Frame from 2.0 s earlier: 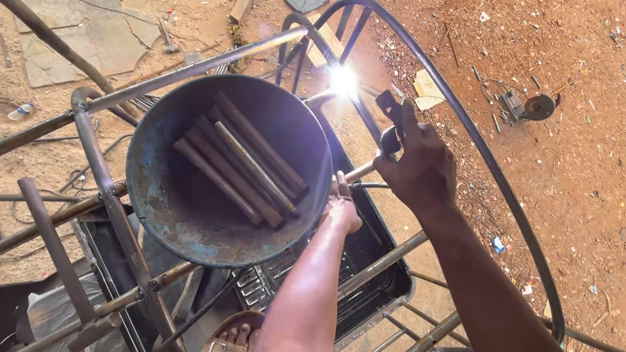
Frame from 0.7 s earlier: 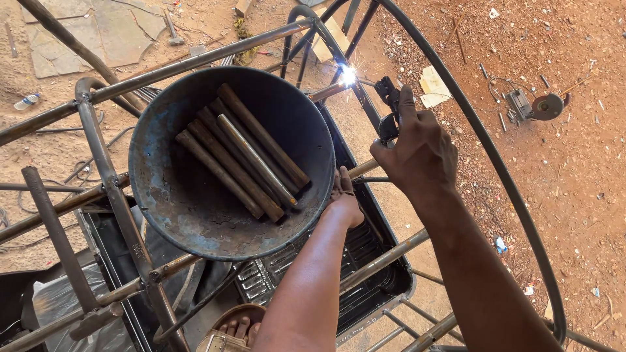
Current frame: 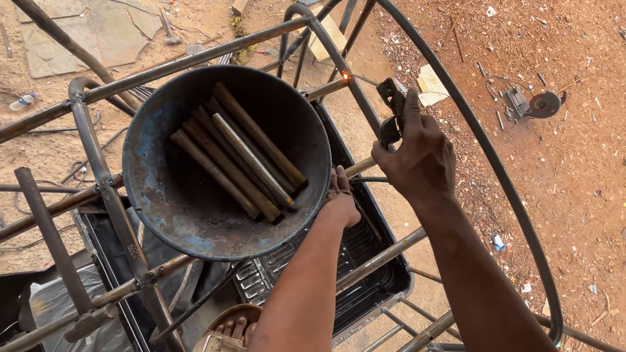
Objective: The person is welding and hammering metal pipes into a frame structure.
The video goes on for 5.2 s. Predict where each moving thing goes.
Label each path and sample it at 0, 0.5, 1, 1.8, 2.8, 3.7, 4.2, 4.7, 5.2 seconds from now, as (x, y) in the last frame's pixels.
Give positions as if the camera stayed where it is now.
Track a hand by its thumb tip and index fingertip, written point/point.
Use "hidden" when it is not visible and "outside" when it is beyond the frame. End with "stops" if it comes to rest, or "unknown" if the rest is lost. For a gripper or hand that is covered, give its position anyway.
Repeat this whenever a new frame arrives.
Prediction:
black welding electrode holder: (393, 104) (391, 106) (397, 104) (398, 102) (432, 103) outside outside (347, 3) (338, 0)
worn blue metal bowl: (227, 162) (227, 162) (227, 162) (227, 162) (227, 162) (237, 171) stops
left hand: (345, 211)/(336, 168) (347, 210)/(337, 169) (345, 211)/(336, 170) (347, 212)/(337, 167) (348, 212)/(337, 168) (299, 169)/(270, 128) (294, 153)/(281, 142) stops
right hand: (378, 147)/(417, 89) (376, 149)/(417, 92) (381, 146)/(418, 93) (381, 144)/(419, 89) (399, 139)/(449, 98) (394, 31)/outside (343, 41)/outside (337, 46)/outside (331, 46)/(350, 6)

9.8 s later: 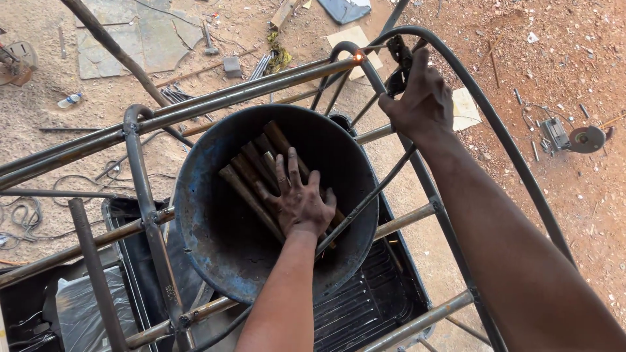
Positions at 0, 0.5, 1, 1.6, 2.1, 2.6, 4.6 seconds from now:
black welding electrode holder: (401, 59) (398, 64) (395, 63) (474, 78) (609, 272) outside (502, 349)
left hand: (327, 193)/(317, 179) (327, 196)/(317, 179) (327, 194)/(317, 179) (328, 196)/(318, 179) (327, 185)/(311, 169) (306, 163)/(290, 149) (174, 340)/(182, 312)
right hand: (385, 96)/(414, 62) (386, 101)/(409, 69) (382, 102)/(408, 66) (435, 101)/(470, 88) unknown

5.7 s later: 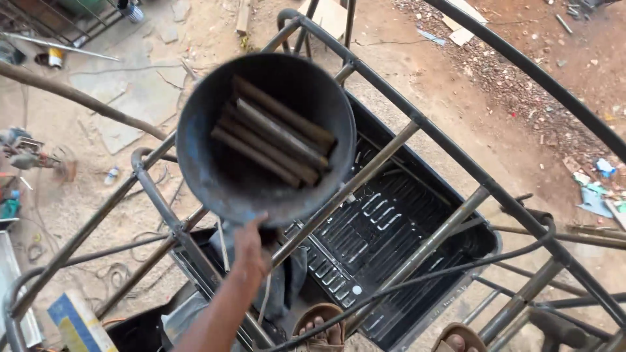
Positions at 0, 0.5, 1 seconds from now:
worn blue metal bowl: (266, 140) (263, 121) hidden
left hand: (264, 214)/(264, 213) (269, 173)/(281, 184) (316, 330)/(324, 305)

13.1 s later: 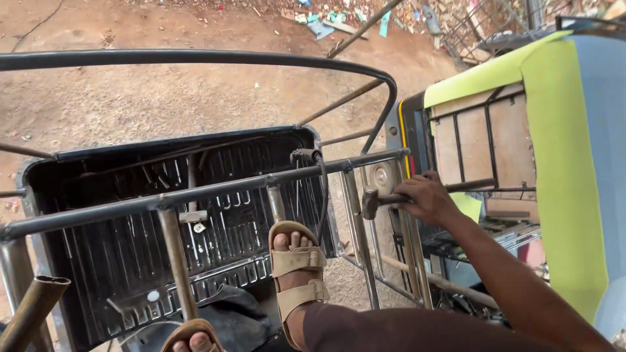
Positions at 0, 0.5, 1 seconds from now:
right hand: (395, 206)/(397, 194) (387, 215)/(385, 201) (285, 156)/(302, 167)

